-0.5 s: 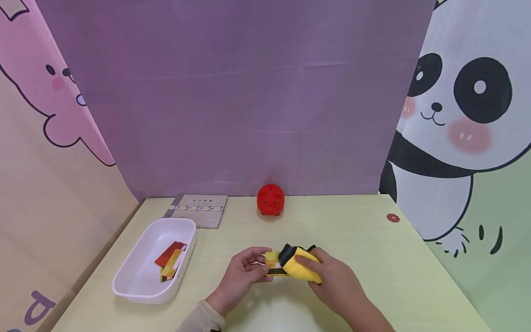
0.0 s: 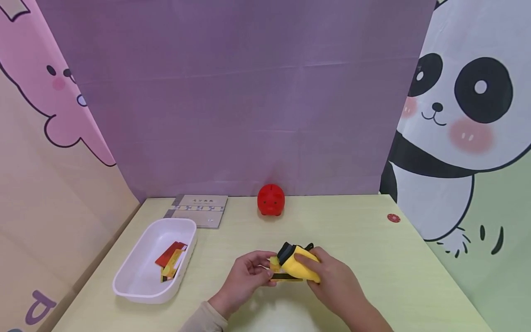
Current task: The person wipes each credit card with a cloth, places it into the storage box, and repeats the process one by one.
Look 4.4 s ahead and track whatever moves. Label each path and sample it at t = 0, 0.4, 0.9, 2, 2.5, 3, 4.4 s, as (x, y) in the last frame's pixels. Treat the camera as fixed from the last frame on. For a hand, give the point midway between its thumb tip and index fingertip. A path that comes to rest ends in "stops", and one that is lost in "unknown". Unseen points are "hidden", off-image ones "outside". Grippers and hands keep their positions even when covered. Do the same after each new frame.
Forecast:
gold credit card with black stripe: (283, 271) (282, 264) (278, 257) (213, 225) (167, 229) (169, 240) (173, 254)
yellow and black handheld tool: (301, 263) (308, 257) (319, 252) (363, 244) (383, 243) (390, 248) (391, 261)
left hand: (285, 260) (280, 256) (275, 251) (215, 226) (175, 230) (177, 239) (183, 245)
right hand: (310, 265) (319, 260) (329, 253) (369, 244) (387, 243) (397, 246) (393, 261)

